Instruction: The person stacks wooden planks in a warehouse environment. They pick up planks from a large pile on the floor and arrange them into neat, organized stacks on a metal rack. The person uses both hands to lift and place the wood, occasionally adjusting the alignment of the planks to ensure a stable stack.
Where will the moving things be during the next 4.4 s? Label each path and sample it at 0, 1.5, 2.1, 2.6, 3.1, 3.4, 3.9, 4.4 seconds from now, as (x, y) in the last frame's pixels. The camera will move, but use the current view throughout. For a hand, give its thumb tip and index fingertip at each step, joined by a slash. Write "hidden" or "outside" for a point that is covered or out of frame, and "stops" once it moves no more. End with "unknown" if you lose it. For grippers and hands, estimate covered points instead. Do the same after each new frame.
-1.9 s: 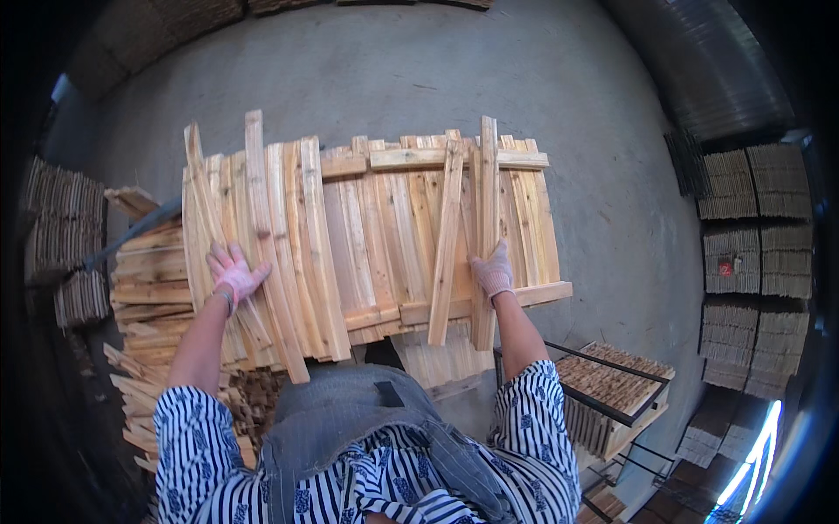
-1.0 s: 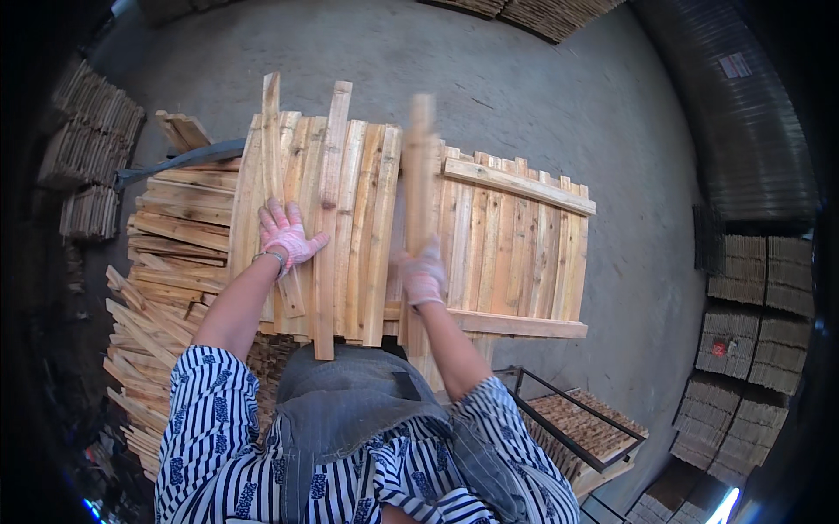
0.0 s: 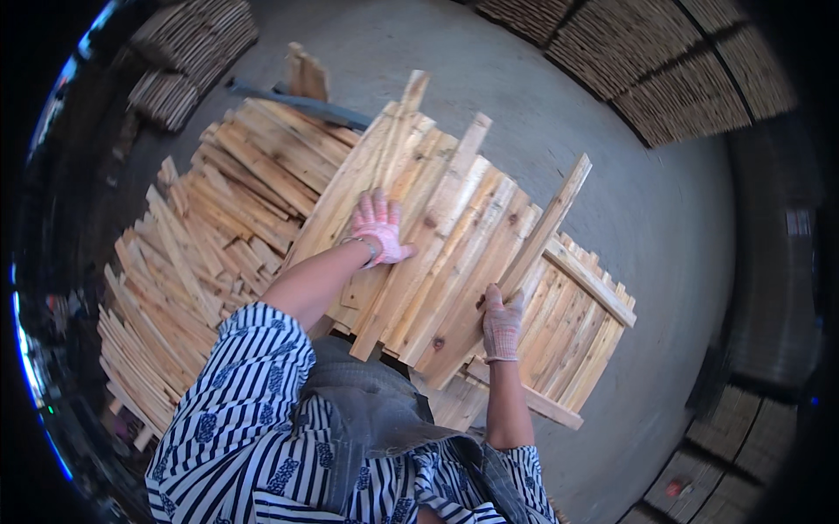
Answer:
long narrow wooden plank: (528, 255) hidden hidden hidden hidden hidden hidden (439, 229)
bundle of wooden planks: hidden (193, 270) (183, 289) (178, 285) (203, 273) (187, 264) (173, 260) (264, 189)
left hand: (413, 249)/(390, 201) (238, 363)/(233, 361) (209, 332)/(218, 327) (181, 306)/(202, 312) (242, 304)/(227, 283) (193, 293)/(214, 291) (191, 342)/(201, 307) (325, 301)/(339, 262)
right hand: (487, 285)/(498, 284) (237, 314)/(238, 301) (190, 269)/(211, 248) (186, 283)/(194, 282) (231, 289)/(245, 283) (244, 285)/(255, 286) (196, 335)/(207, 275) (342, 281)/(381, 230)

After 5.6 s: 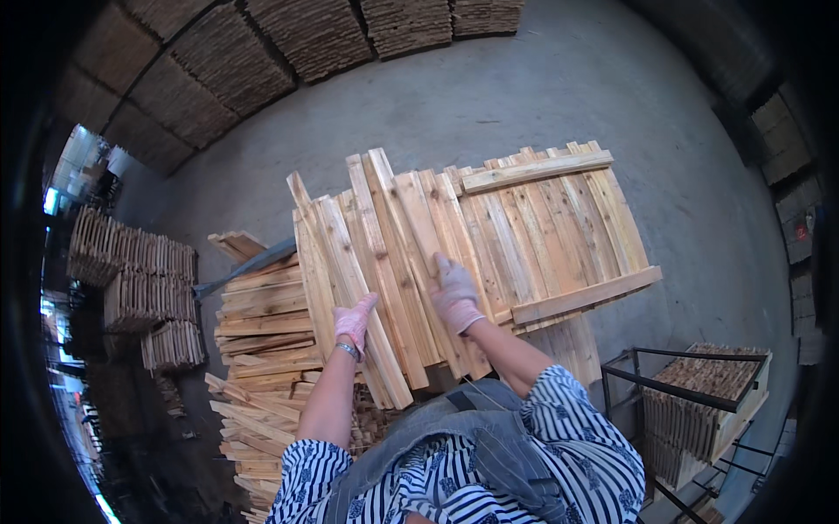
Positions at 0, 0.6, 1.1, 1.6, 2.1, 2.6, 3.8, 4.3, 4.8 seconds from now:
bundle of wooden planks: (393, 282) (379, 292) (514, 223) (516, 235) (484, 237) (492, 243) (485, 245) stops
left hand: (375, 295)/(343, 307) (383, 279)/(385, 285) (374, 278)/(335, 266) (386, 310)/(338, 296) unknown
right hand: (428, 286)/(438, 258) (433, 268)/(454, 233) (512, 265)/(546, 221) (515, 257)/(520, 235) (475, 261)/(491, 222) (490, 255)/(502, 230) (400, 275)/(401, 244) (336, 412)/(342, 404) (324, 403)/(338, 408)

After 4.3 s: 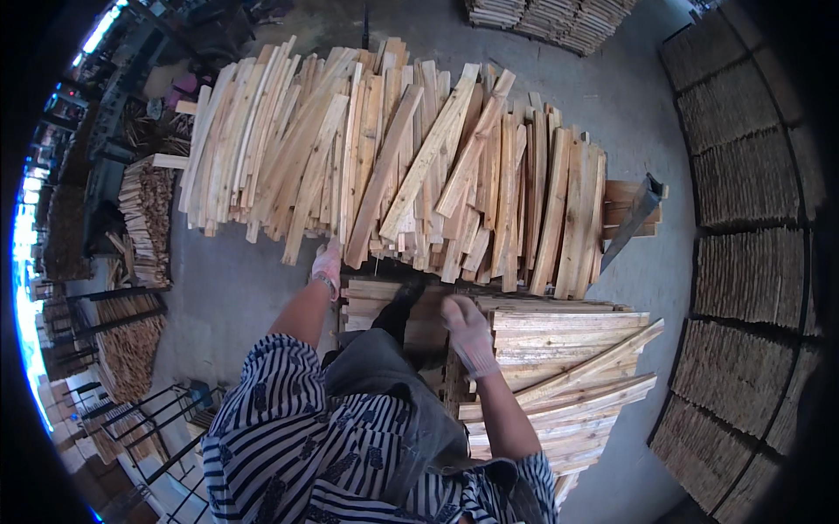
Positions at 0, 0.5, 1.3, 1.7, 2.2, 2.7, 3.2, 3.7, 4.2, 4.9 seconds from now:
bundle of wooden planks: (406, 168) (400, 153) (393, 123) (395, 103) (401, 127) (410, 153) (413, 134) (600, 272) (651, 489) (580, 505)
left hand: (351, 280)/(339, 260) (356, 227)/(326, 241) (350, 190)/(368, 197) (396, 184)/(392, 185) (429, 191)/(407, 195) (434, 236)/(435, 246) (394, 217)/(410, 220) (473, 236)/(476, 223) (537, 439)/(574, 432) (581, 465)/(584, 448)
right hand: (448, 304)/(449, 301) (433, 232)/(418, 237) (431, 177)/(433, 193) (419, 180)/(427, 182) (444, 194)/(451, 199) (463, 253)/(459, 258) (437, 254)/(462, 231) (517, 333)/(582, 288) (551, 487)/(609, 488) (550, 474)/(561, 462)

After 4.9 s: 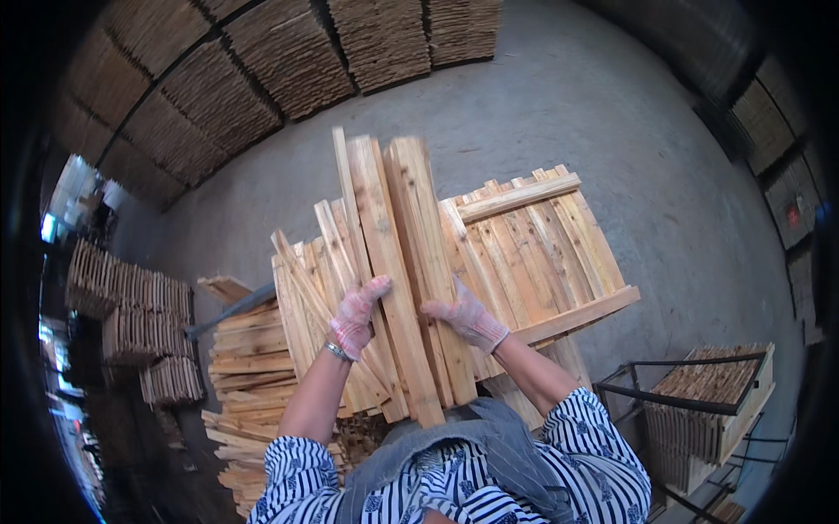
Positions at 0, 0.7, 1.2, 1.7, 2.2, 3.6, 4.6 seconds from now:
bundle of wooden planks: (404, 275) (438, 310) (435, 306) (432, 300) (439, 298) (429, 303) (530, 256)
left hand: (386, 282)/(388, 269) (414, 302)/(401, 305) (414, 307)/(389, 310) (416, 299)/(396, 300) (410, 298)/(399, 300) (435, 296)/(429, 292) (431, 296)/(414, 296)
right hand: (424, 305)/(425, 278) (471, 315)/(487, 291) (475, 300)/(492, 280) (473, 290)/(487, 281) (494, 285)/(506, 270) (448, 311)/(466, 278) (534, 285)/(558, 251)

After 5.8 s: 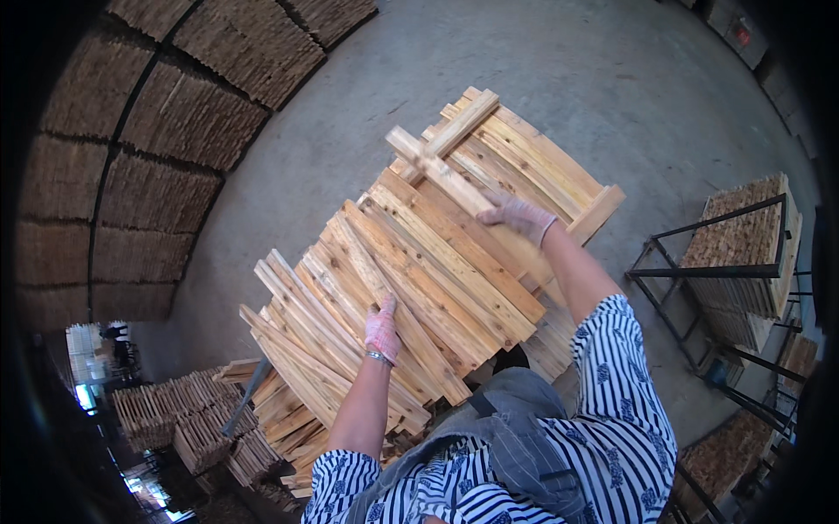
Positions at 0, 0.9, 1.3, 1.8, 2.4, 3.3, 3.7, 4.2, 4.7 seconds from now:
bundle of wooden planks: hidden hidden hidden hidden (330, 497) (319, 494) (334, 487) (333, 481) (322, 476)
left hand: (388, 295)/(385, 297) (431, 282)/(414, 269) (431, 318)/(419, 304) (407, 386)/(411, 369) (432, 477)/(416, 467) (354, 483)/(356, 472) (343, 484)/(369, 488) (350, 477)/(363, 463) (342, 471)/(348, 460)
right hand: (478, 215)/(475, 199) (437, 262)/(446, 232) (506, 185)/(510, 165) (496, 198)/(499, 168) (346, 471)/(337, 451) (314, 465)/(300, 435) (350, 465)/(339, 442) (340, 471)/(338, 440) (331, 468)/(343, 459)

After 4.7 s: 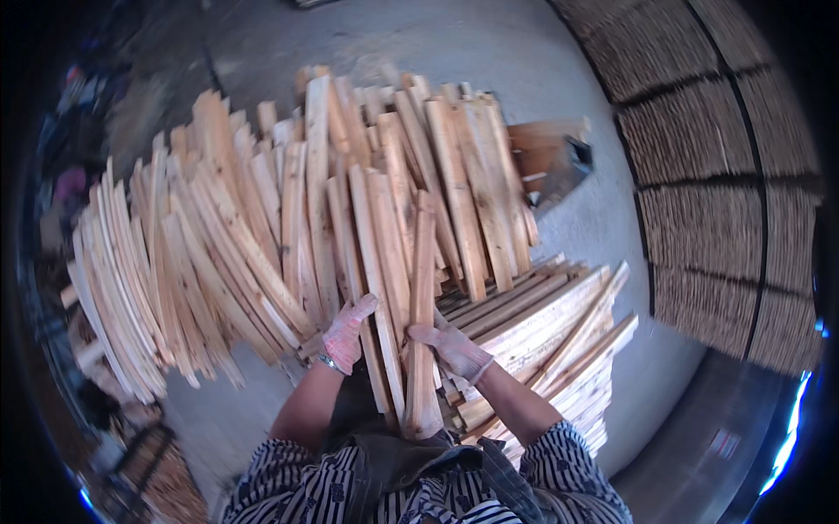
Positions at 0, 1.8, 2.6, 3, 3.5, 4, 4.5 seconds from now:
bundle of wooden planks: (391, 295) (589, 468) (555, 430) (565, 441) (572, 458) (559, 454) (551, 439)
left hand: (371, 299)/(377, 293) (597, 454)/(585, 439) (569, 416)/(557, 404) (571, 427)/(564, 420) (571, 434)/(568, 430) (553, 423)/(546, 415) (556, 427)/(552, 421)
right hand: (410, 324)/(402, 316) (570, 469)/(571, 448) (561, 459)/(561, 457) (563, 452)/(568, 450) (555, 462)/(566, 456) (558, 463)/(560, 459) (555, 458)/(566, 456)

